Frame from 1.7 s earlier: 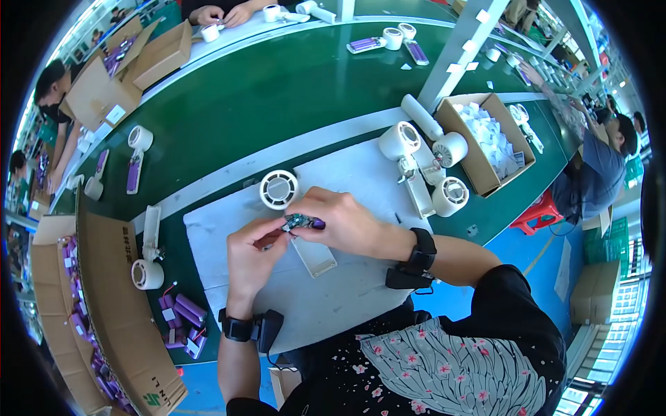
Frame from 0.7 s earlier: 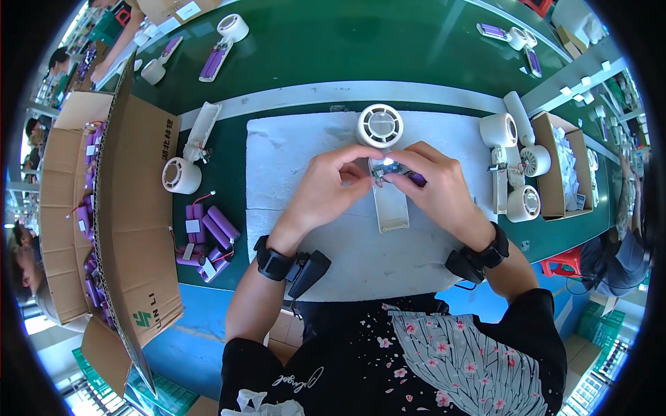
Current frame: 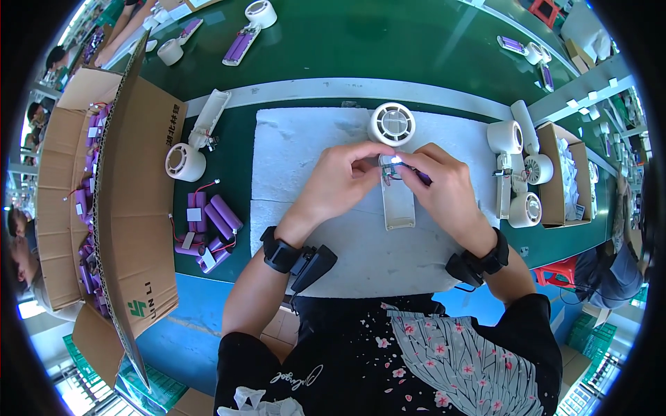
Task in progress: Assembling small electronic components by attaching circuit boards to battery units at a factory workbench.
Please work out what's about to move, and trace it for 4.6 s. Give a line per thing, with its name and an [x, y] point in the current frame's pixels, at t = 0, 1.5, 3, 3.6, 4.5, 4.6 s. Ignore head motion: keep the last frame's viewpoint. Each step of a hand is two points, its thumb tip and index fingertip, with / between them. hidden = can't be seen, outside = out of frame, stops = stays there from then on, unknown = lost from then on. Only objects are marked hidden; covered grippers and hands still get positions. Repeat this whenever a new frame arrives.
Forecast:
white handheld fan body with circuit board: [395, 164] [395, 164] [395, 164] [386, 155] stops
purple battery pack: [421, 176] [415, 168] [422, 172] [422, 200] [422, 189] [420, 192]
right hand: [403, 170]/[399, 156] [430, 176]/[430, 171] [418, 186]/[409, 157] [431, 228]/[400, 191] [433, 216]/[406, 170] [431, 221]/[405, 169]

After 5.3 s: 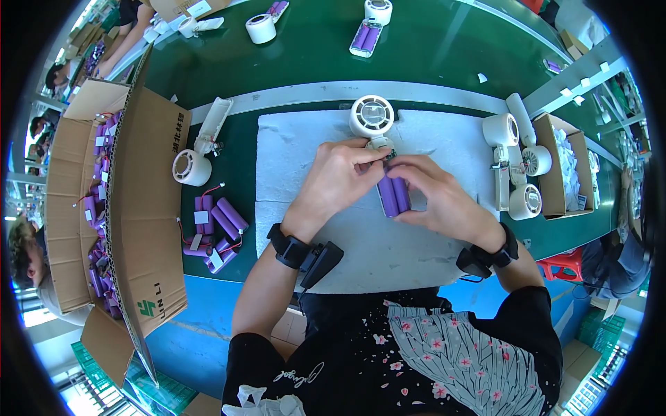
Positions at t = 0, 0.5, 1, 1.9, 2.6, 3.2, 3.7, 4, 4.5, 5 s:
white handheld fan body with circuit board: [383, 153] [384, 152] [389, 151] [387, 146] [395, 145] [406, 130] [436, 33] stops
purple battery pack: [393, 194] [392, 187] [392, 185] [390, 184] [389, 188] [387, 172] [430, 131] [457, 105] [500, 64] [500, 64]
white handheld fan body with circuit board: [200, 26] [200, 26] [200, 26] [200, 26] [200, 26] [200, 26] [200, 26] [200, 26] [281, 49] [401, 158]
purple battery pack: [229, 217] [229, 217] [229, 217] [229, 217] [229, 217] [229, 217] [229, 217] [229, 217] [226, 210] [224, 188]
purple battery pack with white label: [204, 214] [204, 214] [204, 214] [204, 214] [204, 214] [204, 214] [204, 214] [204, 214] [204, 214] [243, 185]
left hand: [375, 164]/[386, 148] [378, 165]/[388, 147] [389, 183]/[388, 146] [385, 181]/[386, 148] [389, 183]/[389, 147] [386, 162]/[385, 127] [262, 212]/[238, 191] [265, 218]/[250, 199] [246, 226]/[242, 197] [238, 195]/[213, 162]
right hand: [400, 215]/[392, 173] [404, 210]/[406, 189] [403, 206]/[413, 181] [396, 203]/[388, 161] [388, 166]/[393, 158] [405, 189]/[392, 153] [341, 38]/[330, 19] [298, 15]/outside [345, 71]/[352, 61] [412, 205]/[425, 197]

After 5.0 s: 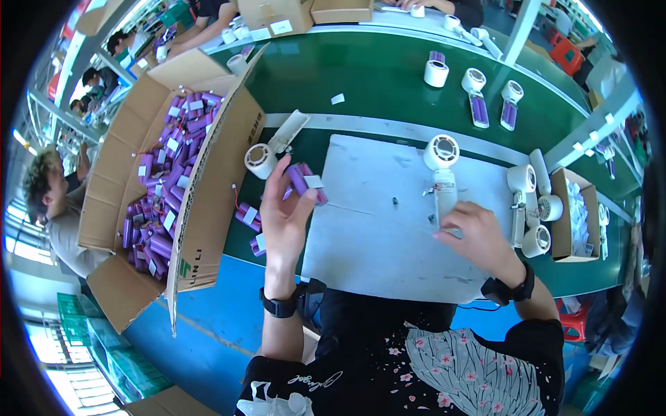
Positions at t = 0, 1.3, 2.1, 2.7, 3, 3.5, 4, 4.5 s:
purple battery pack: [297, 181] [444, 200] [446, 204] [452, 201] [447, 203] [443, 208] [455, 199] [453, 200]
purple battery pack with white label: [312, 184] [333, 178] stops
left hand: [307, 190]/[291, 159] [426, 208]/[426, 181] [416, 198]/[431, 189] [432, 200]/[440, 193] [427, 201]/[433, 194] [434, 196]/[433, 193] [425, 195]/[425, 194] [418, 201]/[423, 183]
right hand: [442, 231]/[453, 226] [432, 198]/[435, 187] [435, 205]/[440, 200] [441, 202]/[443, 196] [437, 202]/[441, 193] [430, 205]/[436, 197] [436, 195]/[436, 189] [433, 200]/[431, 196]

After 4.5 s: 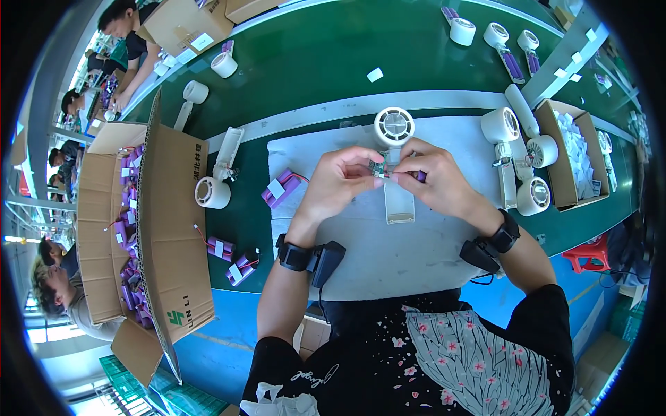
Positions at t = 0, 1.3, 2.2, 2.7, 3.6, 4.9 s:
purple battery pack: [418, 176] [417, 189] stops
left hand: [381, 184]/[382, 161] [384, 178]/[390, 154] [391, 182]/[390, 154] [389, 182]/[396, 156] [394, 180]/[395, 156] [398, 169]/[411, 156]
right hand: [397, 179]/[394, 175] [398, 175]/[395, 150] [399, 171]/[404, 157] [406, 172]/[405, 161] [406, 168]/[405, 157] [421, 166]/[423, 158]

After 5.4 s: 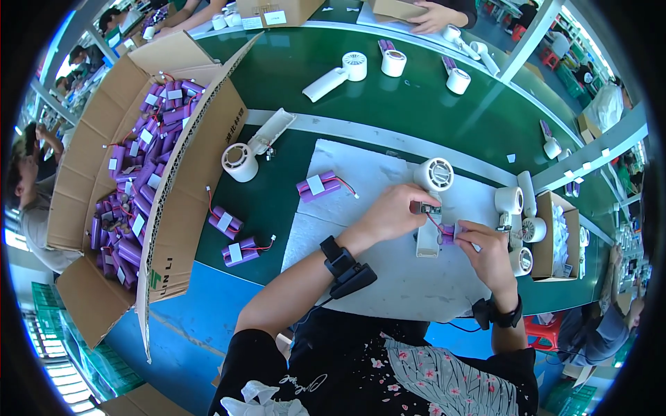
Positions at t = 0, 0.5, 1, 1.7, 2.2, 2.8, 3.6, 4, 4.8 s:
white handheld fan body with circuit board: [431, 206] [431, 206] [431, 206] [431, 206] [431, 206] [419, 192] stops
purple battery pack: [450, 235] [450, 236] [448, 234] [442, 220] [445, 233] [428, 229] [422, 221] [419, 219] [421, 224]
left hand: [424, 219]/[437, 205] [427, 219]/[439, 205] [428, 215]/[440, 202] [419, 199]/[429, 186] [419, 205]/[429, 187] [421, 204]/[426, 191] [417, 203]/[426, 188] [418, 223]/[425, 191] [418, 221]/[426, 189]
right hand: [460, 244]/[461, 236] [460, 240]/[460, 233] [462, 240]/[462, 234] [452, 234]/[445, 203] [458, 247]/[442, 200] [434, 259]/[429, 208] [424, 246]/[427, 219] [419, 245]/[426, 207] [426, 213]/[426, 200]

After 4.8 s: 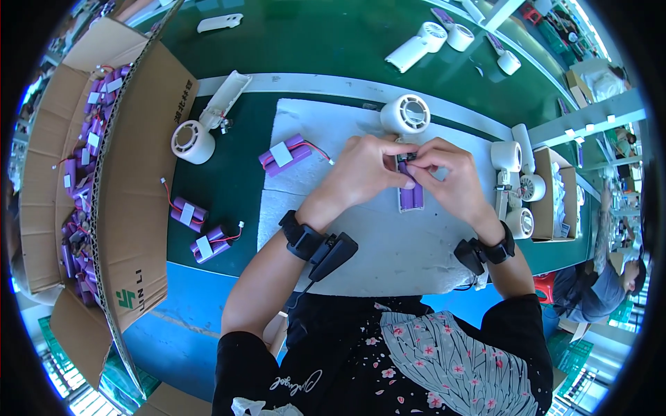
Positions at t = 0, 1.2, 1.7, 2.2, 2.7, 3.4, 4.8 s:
white handheld fan body with circuit board: [408, 152] [404, 26] stops
purple battery pack: [410, 187] [418, 43] stops
purple battery pack with white label: [284, 154] [421, 165] [439, 170] [441, 158] [435, 185] [428, 194] [451, 171]
white handheld fan body with circuit board: [210, 120] [210, 120] [225, 113] [418, 164] [419, 169] stops
left hand: [406, 184]/[412, 146] [410, 201]/[416, 138] [208, 143]/[203, 113] [395, 137]/[418, 117] [391, 185]/[396, 169] [386, 177]/[400, 169] [404, 171]/[398, 172]
right hand: [415, 174]/[414, 159] [409, 138]/[390, 144] [420, 154]/[411, 161] [413, 162]/[425, 155] [414, 179]/[426, 167] [416, 193]/[419, 182] [419, 178]/[423, 171]

